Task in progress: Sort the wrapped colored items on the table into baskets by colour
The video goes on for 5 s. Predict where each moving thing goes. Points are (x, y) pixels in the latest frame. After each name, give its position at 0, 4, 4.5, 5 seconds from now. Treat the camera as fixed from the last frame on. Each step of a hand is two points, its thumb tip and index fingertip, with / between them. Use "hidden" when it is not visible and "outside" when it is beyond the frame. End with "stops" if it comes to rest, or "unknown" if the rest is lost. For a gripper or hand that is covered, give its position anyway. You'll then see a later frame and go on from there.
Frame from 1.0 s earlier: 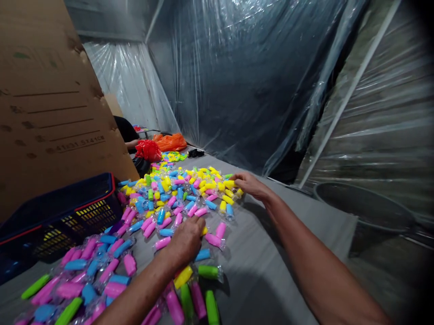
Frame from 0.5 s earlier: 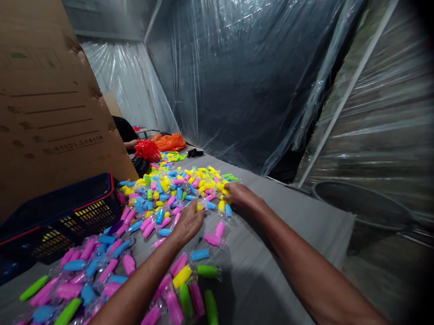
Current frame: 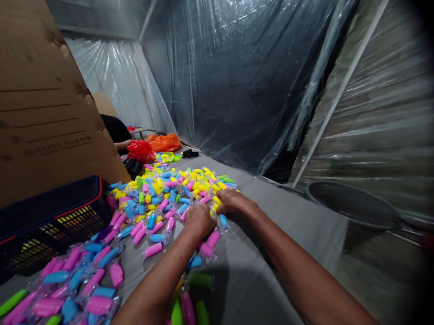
right hand: (220, 213)/(219, 204) (220, 197)/(215, 187) (212, 210)/(205, 204) (227, 190)/(220, 189)

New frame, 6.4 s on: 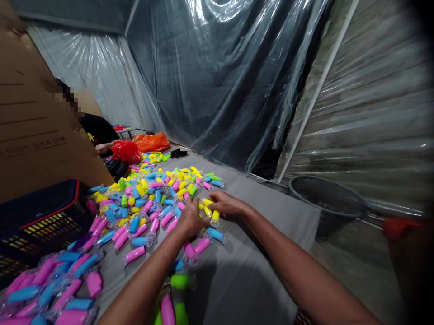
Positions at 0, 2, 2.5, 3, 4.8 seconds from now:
yellow wrapped item: (206, 211) (204, 210) (19, 207) hidden hidden
bunch of yellow wrapped items: (215, 215) (203, 220) (196, 218) (157, 221) hidden
left hand: (209, 219)/(203, 205) (200, 214)/(204, 212) (24, 195)/(35, 188) outside outside/(177, 273)
right hand: (209, 208)/(209, 206) (206, 206)/(208, 205) (206, 206)/(207, 208) (195, 194)/(200, 195) (205, 196)/(207, 198)

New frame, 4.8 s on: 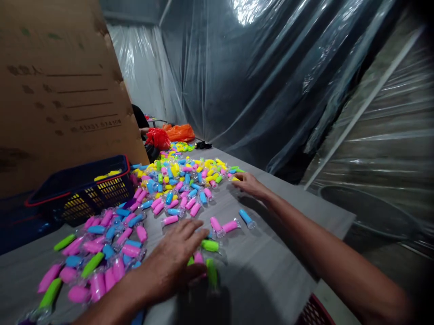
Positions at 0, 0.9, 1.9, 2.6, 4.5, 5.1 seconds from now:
bunch of yellow wrapped items: hidden hidden hidden (161, 209) (158, 216) (145, 250)
bunch of yellow wrapped items: hidden hidden hidden hidden (176, 199) (162, 218)
yellow wrapped item: hidden (176, 257) (166, 266) stops
left hand: (203, 265)/(212, 232) (186, 264)/(189, 239) (141, 276)/(148, 250) (175, 234)/(177, 224) (168, 207)/(161, 200) (146, 239)/(154, 237)
right hand: (233, 182)/(234, 185) (201, 175)/(201, 168) (169, 220)/(162, 200) (201, 194)/(195, 192) (166, 211)/(172, 207) (150, 245)/(138, 227)

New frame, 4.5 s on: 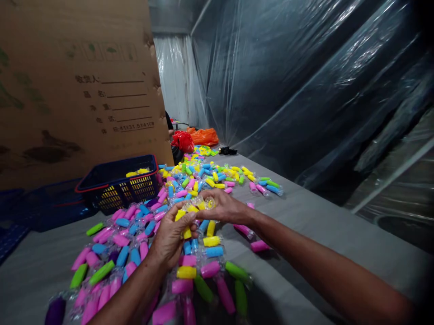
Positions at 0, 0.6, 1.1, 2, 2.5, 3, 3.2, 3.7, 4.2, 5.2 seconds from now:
bunch of yellow wrapped items: (184, 219) (172, 252) (147, 248) (125, 261) (72, 218) hidden hidden hidden hidden hidden
bunch of yellow wrapped items: (205, 205) (195, 224) (183, 224) (161, 238) (139, 163) hidden hidden hidden hidden hidden
yellow wrapped item: (186, 272) (186, 272) (186, 272) (186, 272) (186, 272) (186, 272) (186, 272) (186, 272) (189, 272) (176, 217)
bunch of yellow wrapped items: hidden hidden hidden hidden hidden hidden (197, 239) (207, 241) (215, 241) (211, 231)
left hand: (197, 212)/(189, 204) (176, 242)/(182, 241) (158, 254)/(149, 238) (135, 259)/(131, 246) (59, 202)/(74, 201) (102, 170)/(101, 165) (108, 172)/(107, 163) (175, 261)/(181, 266) (181, 272)/(183, 277) (174, 222)/(174, 225)
right hand: (196, 216)/(200, 212) (183, 250)/(170, 229) (162, 245)/(169, 232) (138, 254)/(141, 241) (135, 172)/(138, 169) (139, 172)/(134, 158) (157, 177)/(152, 169) (216, 242)/(213, 241) (224, 246)/(218, 242) (219, 230)/(213, 231)

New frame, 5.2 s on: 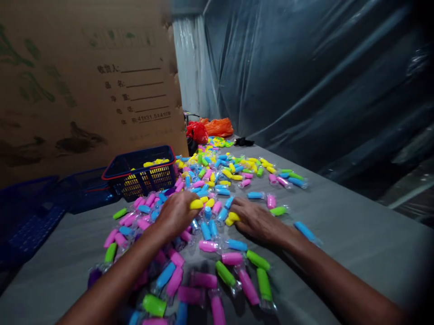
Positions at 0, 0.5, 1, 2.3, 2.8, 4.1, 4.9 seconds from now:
yellow wrapped item: (197, 204) (194, 191) hidden hidden hidden hidden hidden
bunch of yellow wrapped items: (232, 218) (230, 199) hidden hidden hidden hidden hidden
left hand: (195, 208)/(195, 211) (192, 192)/(192, 192) (134, 163)/(128, 157) (129, 158)/(124, 153) (202, 183)/(206, 175) (174, 224)/(182, 215) (186, 197)/(189, 200)
right hand: (239, 219)/(233, 219) (226, 207)/(222, 202) unknown

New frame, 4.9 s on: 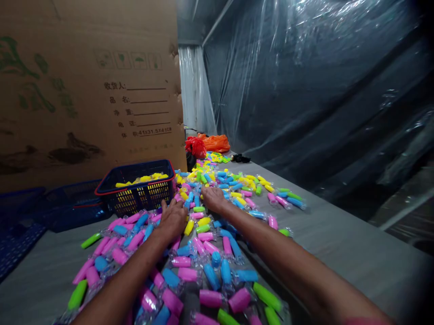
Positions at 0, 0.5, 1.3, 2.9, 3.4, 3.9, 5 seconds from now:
bunch of yellow wrapped items: hidden (186, 202) (139, 174) hidden hidden hidden hidden
bunch of yellow wrapped items: hidden (207, 211) (196, 180) hidden hidden hidden hidden
left hand: (187, 215)/(189, 219) (188, 207)/(188, 206) (142, 179)/(142, 172) outside/(130, 291) outside/(56, 298) (55, 303)/(68, 283) (65, 207)/(70, 207)
right hand: (205, 197)/(203, 192) (212, 220)/(208, 214) (194, 191)/(195, 188) outside/(233, 305) outside/(217, 319) outside/(180, 303) (81, 210)/(86, 210)

